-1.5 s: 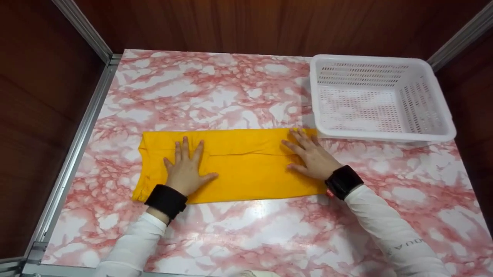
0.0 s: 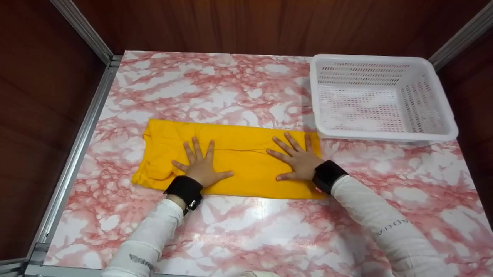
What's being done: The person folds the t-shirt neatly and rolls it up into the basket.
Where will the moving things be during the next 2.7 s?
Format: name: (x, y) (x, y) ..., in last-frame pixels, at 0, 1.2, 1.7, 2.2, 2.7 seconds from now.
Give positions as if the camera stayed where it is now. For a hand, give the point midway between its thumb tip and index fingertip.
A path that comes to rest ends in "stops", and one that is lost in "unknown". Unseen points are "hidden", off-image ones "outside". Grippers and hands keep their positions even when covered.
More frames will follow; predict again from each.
yellow t-shirt: (233, 161) (237, 155) (241, 152) (243, 149) (245, 147)
left hand: (228, 154) (232, 143) (234, 139) (237, 135) (239, 133)

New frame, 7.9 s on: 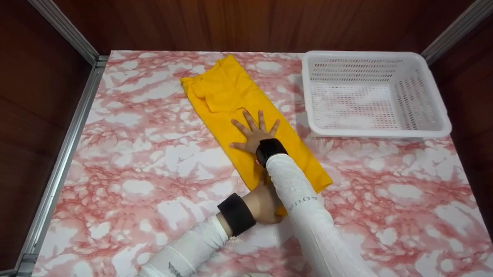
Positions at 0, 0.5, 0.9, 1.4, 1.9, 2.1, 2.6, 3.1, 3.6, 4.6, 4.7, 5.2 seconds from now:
yellow t-shirt: (254, 134) (257, 133) (261, 132) (263, 132) (265, 132) (267, 131) (268, 131) (270, 130) (272, 129) (272, 129) (274, 128) (278, 127)
left hand: (291, 205) (285, 206) (285, 204) (282, 206) (280, 206) (279, 205) (274, 207) stops
right hand: (235, 130) (238, 126) (241, 124) (243, 122) (244, 120) (246, 119) (249, 118) (252, 116) (254, 114) stops

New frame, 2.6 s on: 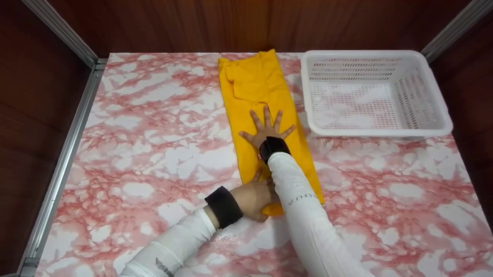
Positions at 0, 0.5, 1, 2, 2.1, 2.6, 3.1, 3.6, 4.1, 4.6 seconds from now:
yellow t-shirt: (268, 132) (270, 130) (271, 130) (272, 130) (274, 129) (277, 127) (274, 127) stops
left hand: (274, 208) (276, 207) (274, 207) (273, 208) (273, 207) (273, 205) (274, 202) (274, 202) (277, 198) (255, 190)
right hand: (248, 118) (251, 117) (254, 115) (255, 114) (255, 114) (256, 113) (257, 111) (260, 116) (286, 167) (299, 192)

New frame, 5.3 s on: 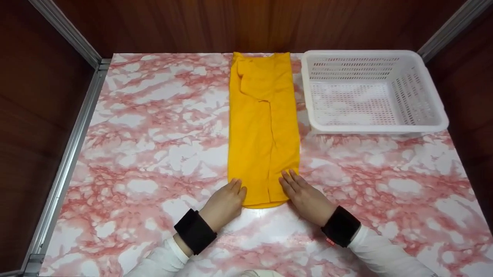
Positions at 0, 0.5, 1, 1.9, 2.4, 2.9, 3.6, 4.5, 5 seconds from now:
yellow t-shirt: (263, 129) (260, 131) (260, 131) (260, 126) (259, 116) (259, 112) (259, 110) stops
left hand: (247, 191) (244, 194) (256, 194) (240, 190) (239, 164) (239, 137) (239, 127) (252, 149) (250, 141)
right hand: (290, 186) (288, 188) (285, 187) (288, 185) (294, 158) (290, 133) (285, 122) (275, 145) (274, 139)

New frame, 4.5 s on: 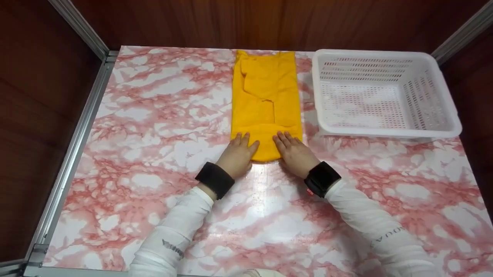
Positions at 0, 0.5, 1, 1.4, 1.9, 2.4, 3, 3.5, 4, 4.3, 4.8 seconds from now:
yellow t-shirt: (266, 108) (266, 105) (266, 105) (266, 111) (266, 123) (265, 135) (265, 145) (266, 151) (266, 154) (266, 152) (266, 141)
left hand: (258, 148) (257, 140) (256, 142) (255, 148) (256, 162) (256, 177) (257, 189) (257, 197) (258, 198) (258, 197) (254, 185)
right hand: (281, 144) (281, 139) (283, 139) (284, 148) (285, 161) (287, 176) (287, 185) (287, 194) (288, 195) (289, 196) (290, 182)

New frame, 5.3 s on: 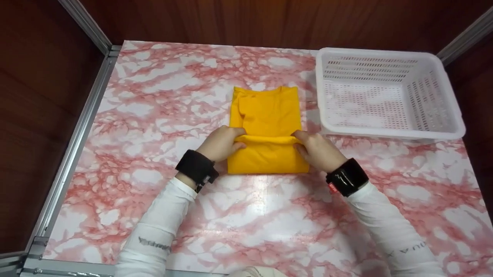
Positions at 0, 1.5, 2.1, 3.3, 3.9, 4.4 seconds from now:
yellow t-shirt: (267, 132) (266, 128) (266, 128) (266, 131) (267, 141) (267, 154)
left hand: (251, 140) (258, 149) (258, 149) (255, 152) (254, 162) (256, 176)
right hand: (296, 140) (287, 145) (287, 154) (289, 150) (289, 162) (291, 177)

